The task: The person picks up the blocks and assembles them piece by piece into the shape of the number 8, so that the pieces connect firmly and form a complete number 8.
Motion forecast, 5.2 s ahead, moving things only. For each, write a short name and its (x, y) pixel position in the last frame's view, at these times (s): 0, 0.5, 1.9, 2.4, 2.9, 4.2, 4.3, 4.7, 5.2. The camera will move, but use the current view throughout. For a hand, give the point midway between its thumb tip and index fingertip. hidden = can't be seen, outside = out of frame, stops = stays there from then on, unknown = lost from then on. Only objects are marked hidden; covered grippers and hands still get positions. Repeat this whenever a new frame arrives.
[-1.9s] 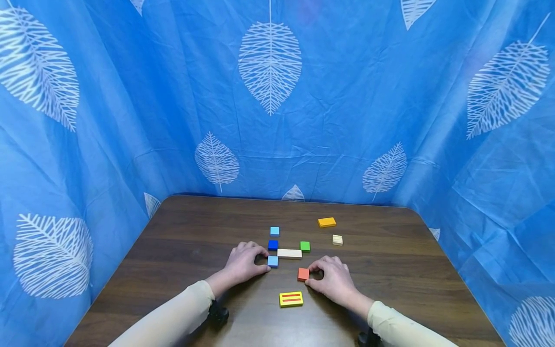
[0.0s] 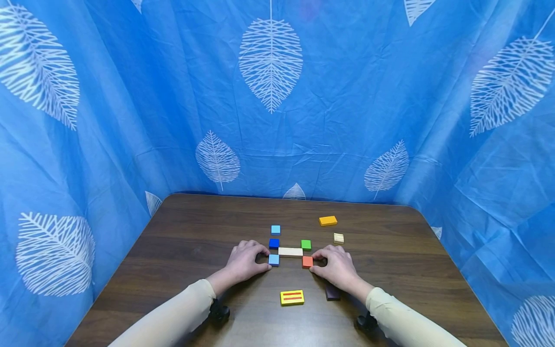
right hand: (313, 266) (313, 266) (313, 266) (317, 266) (328, 272) (337, 294) stops

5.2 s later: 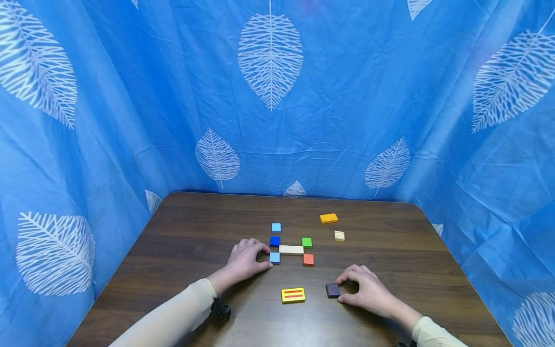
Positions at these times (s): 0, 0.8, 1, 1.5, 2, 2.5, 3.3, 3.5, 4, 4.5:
dark purple square block: (333, 290) (332, 289) (332, 289) (327, 284) (314, 276) (308, 274) stops
right hand: (338, 293) (338, 294) (338, 294) (333, 289) (320, 282) (314, 279) stops

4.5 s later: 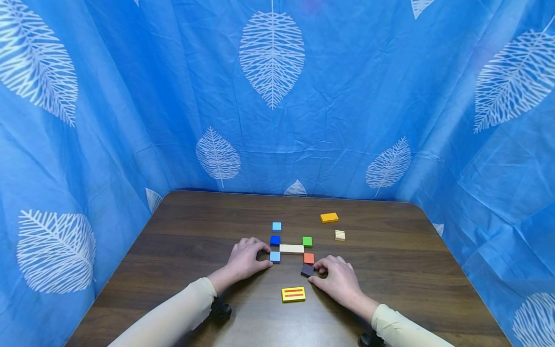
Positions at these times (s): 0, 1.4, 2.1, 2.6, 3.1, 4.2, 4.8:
yellow square block: hidden hidden (232, 274) (232, 274) (232, 274) (233, 274) (247, 269)
left hand: (273, 259) (273, 259) (255, 253) (234, 262) (230, 270) (231, 276) (245, 272)

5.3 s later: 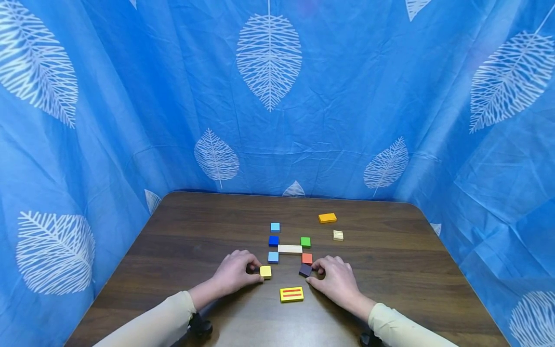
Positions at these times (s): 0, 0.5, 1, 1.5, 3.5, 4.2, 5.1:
left hand: (262, 277) (271, 277) stops

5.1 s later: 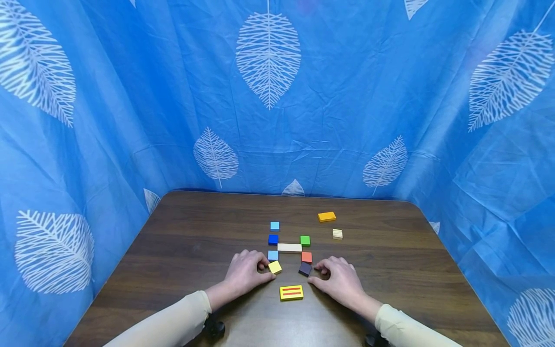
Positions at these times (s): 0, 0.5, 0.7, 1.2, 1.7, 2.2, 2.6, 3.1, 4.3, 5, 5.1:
yellow rectangular block with red stripes: (291, 292) (291, 292) (291, 292) (291, 292) (291, 292) (291, 283) (289, 277) stops
right hand: (314, 277) (315, 285) (311, 291) (302, 295) (302, 296) (301, 288) (300, 283) (299, 283) (299, 280) (311, 274) (311, 273)

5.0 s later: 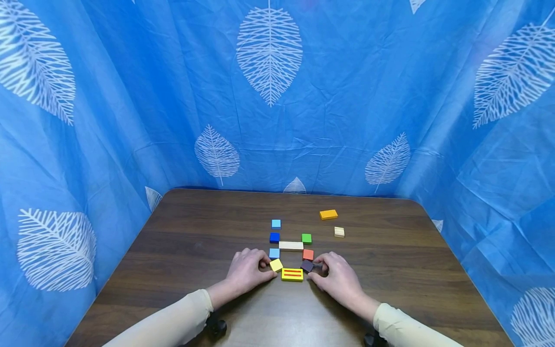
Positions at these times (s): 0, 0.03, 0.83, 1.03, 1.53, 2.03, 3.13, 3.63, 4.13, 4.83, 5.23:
right hand: (312, 272) (313, 272) (314, 272) (315, 271) (317, 259) (315, 258) (314, 258) (315, 258) (316, 267) (314, 272) (315, 272)

